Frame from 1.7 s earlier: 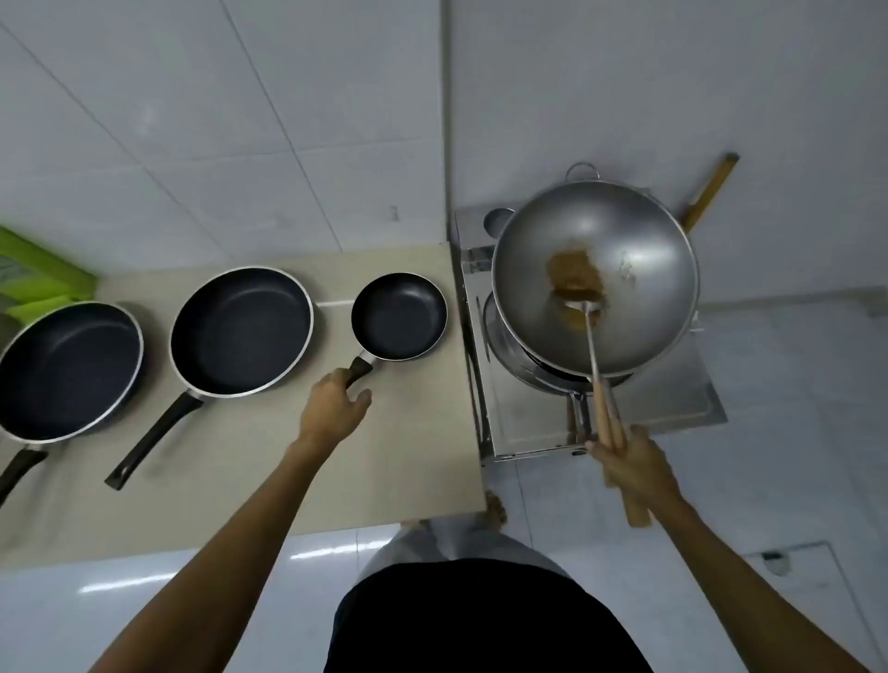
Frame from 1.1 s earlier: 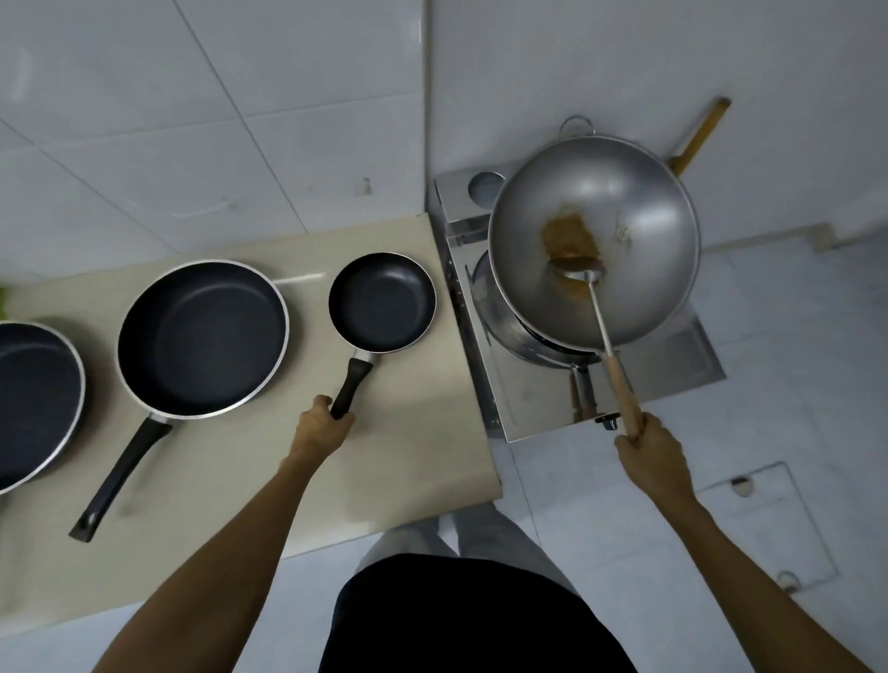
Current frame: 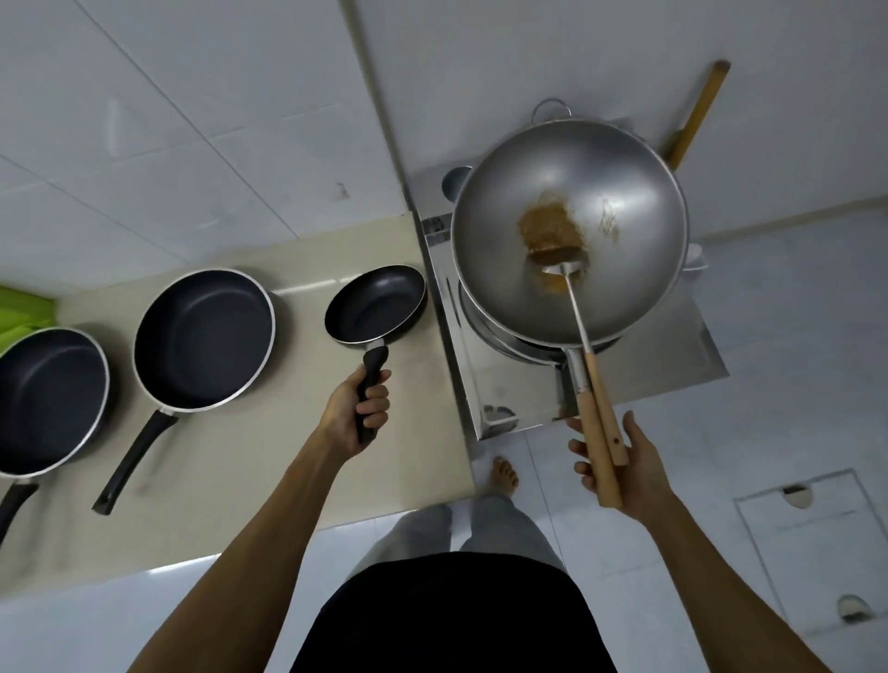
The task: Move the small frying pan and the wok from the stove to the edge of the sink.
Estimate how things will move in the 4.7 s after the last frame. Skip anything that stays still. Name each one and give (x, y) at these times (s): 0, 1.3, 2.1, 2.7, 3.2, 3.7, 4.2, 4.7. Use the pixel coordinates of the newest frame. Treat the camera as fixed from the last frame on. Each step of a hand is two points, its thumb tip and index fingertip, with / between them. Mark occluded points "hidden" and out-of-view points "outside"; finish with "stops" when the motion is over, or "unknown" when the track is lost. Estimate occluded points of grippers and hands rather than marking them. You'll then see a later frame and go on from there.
small black frying pan: (375, 307) (185, 452) outside outside outside outside outside outside
steel wok with wooden handle: (569, 233) (481, 313) outside outside outside outside outside outside
metal spatula with wooden handle: (586, 347) (514, 429) (66, 603) outside outside outside outside outside
left hand: (370, 367)/(388, 379) (228, 539)/(259, 538) outside outside outside outside outside outside
right hand: (622, 410)/(565, 428) (529, 456)/(514, 504) (71, 640)/outside outside outside outside outside outside

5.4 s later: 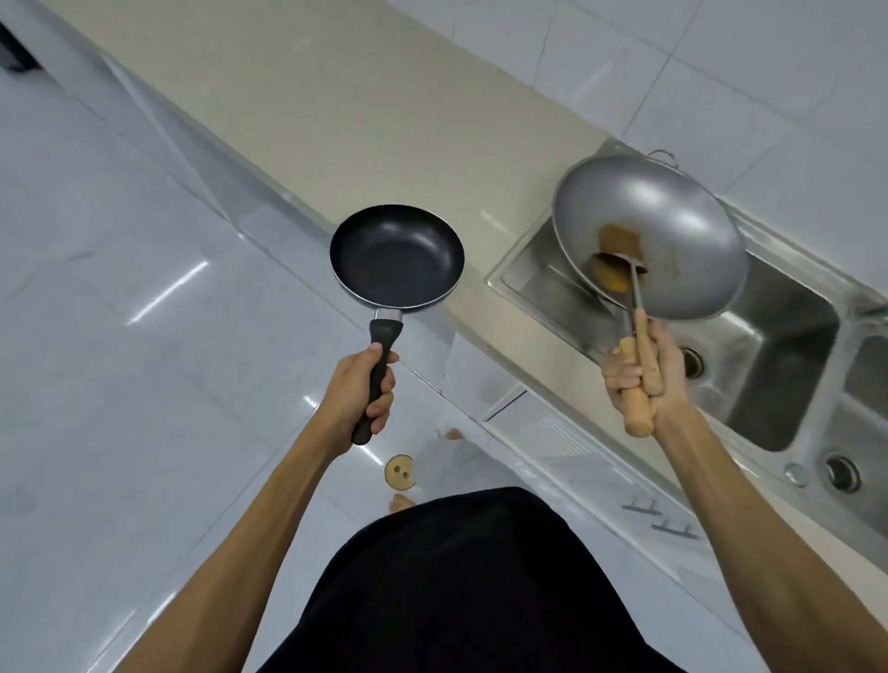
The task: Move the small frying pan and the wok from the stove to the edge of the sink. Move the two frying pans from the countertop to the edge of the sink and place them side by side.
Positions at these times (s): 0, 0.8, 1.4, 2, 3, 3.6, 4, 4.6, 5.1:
small black frying pan: (397, 258) (464, 184) (487, 148) (489, 150) (489, 150) (489, 150) (489, 150) hidden hidden
steel wok with wooden handle: (649, 237) (641, 227) (638, 214) (645, 218) (633, 218) (633, 218) (633, 218) (633, 218) hidden
metal spatula with wooden handle: (640, 312) (597, 304) (588, 277) (583, 288) (582, 281) (582, 281) (582, 281) (582, 281) hidden
left hand: (376, 350)/(398, 368) (423, 230)/(431, 246) (441, 179)/(446, 193) (440, 200)/(440, 207) (450, 199)/(442, 185) (604, 331)/(598, 305) (798, 580)/(789, 528) outside outside
right hand: (651, 324)/(625, 357) (579, 313)/(557, 343) (551, 299)/(542, 314) (548, 322)/(547, 331) (539, 306)/(568, 343) (670, 461)/(689, 495) outside outside outside

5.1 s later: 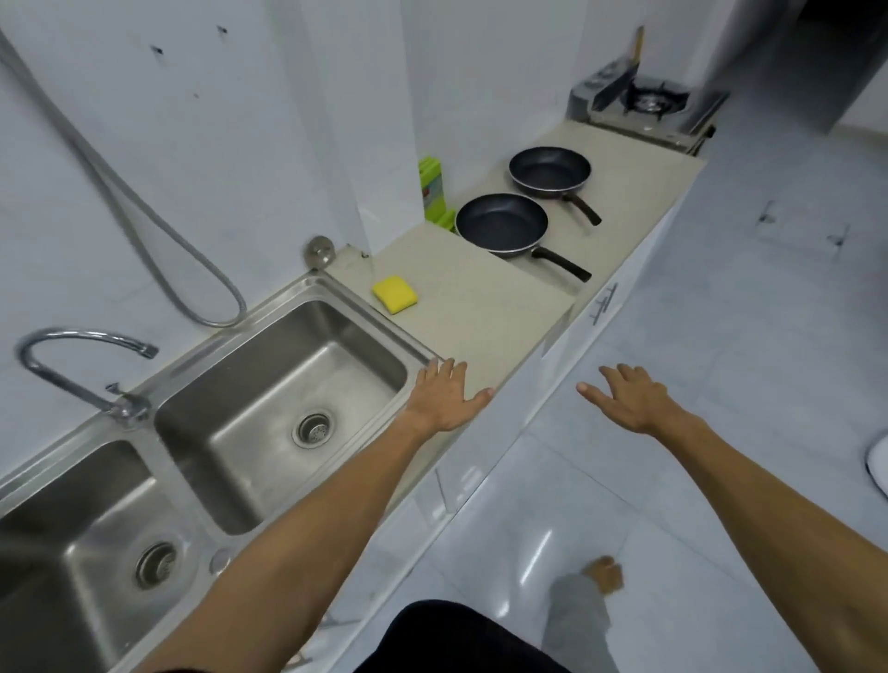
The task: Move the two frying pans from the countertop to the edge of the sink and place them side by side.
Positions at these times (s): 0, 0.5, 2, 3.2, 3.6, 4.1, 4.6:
large black frying pan: (501, 223) (501, 223) (500, 218) (520, 181) (531, 179) (532, 198) (534, 311)
medium black frying pan: (549, 169) (549, 169) (549, 169) (563, 152) (581, 149) (575, 159) (528, 229)
left hand: (490, 389)/(459, 363) (606, 318)/(563, 311) (556, 244)/(568, 261) (570, 188)/(585, 182) (592, 188)/(608, 187) (624, 218)/(640, 222) (665, 327)/(681, 327)
right hand: (581, 383)/(604, 368) (689, 299)/(697, 293) (585, 185)/(582, 210) (610, 157)/(618, 160) (627, 153)/(636, 156) (641, 167)/(657, 175) (622, 231)/(646, 243)

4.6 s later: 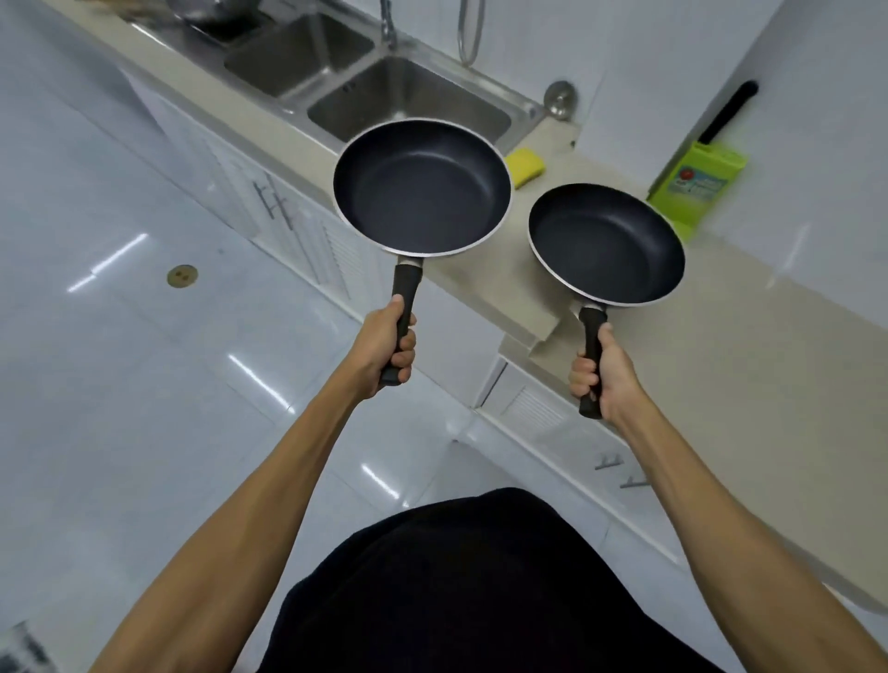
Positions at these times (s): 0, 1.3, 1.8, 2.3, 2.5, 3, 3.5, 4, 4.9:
large black frying pan: (422, 187) outside outside outside outside outside outside outside outside
medium black frying pan: (605, 244) (236, 31) outside outside outside outside outside outside outside
left hand: (399, 297)/(408, 326) (42, 97)/(65, 115) outside outside outside outside outside outside outside
right hand: (600, 324)/(586, 356) (246, 71)/(245, 93) (90, 13)/(90, 34) outside outside outside outside outside outside

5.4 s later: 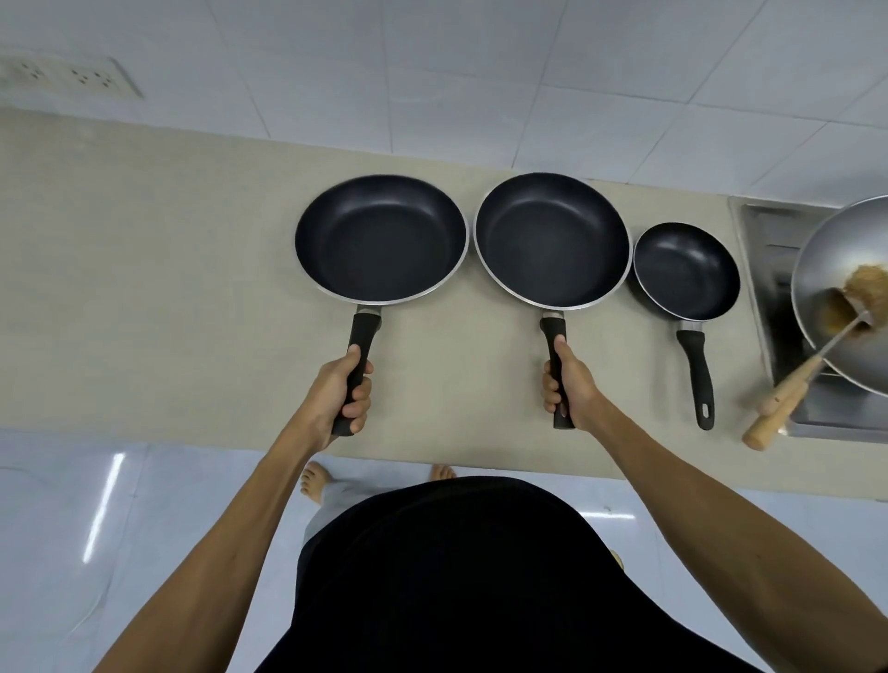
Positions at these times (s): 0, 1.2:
left hand: (357, 346)/(367, 374) (383, 349)/(391, 373)

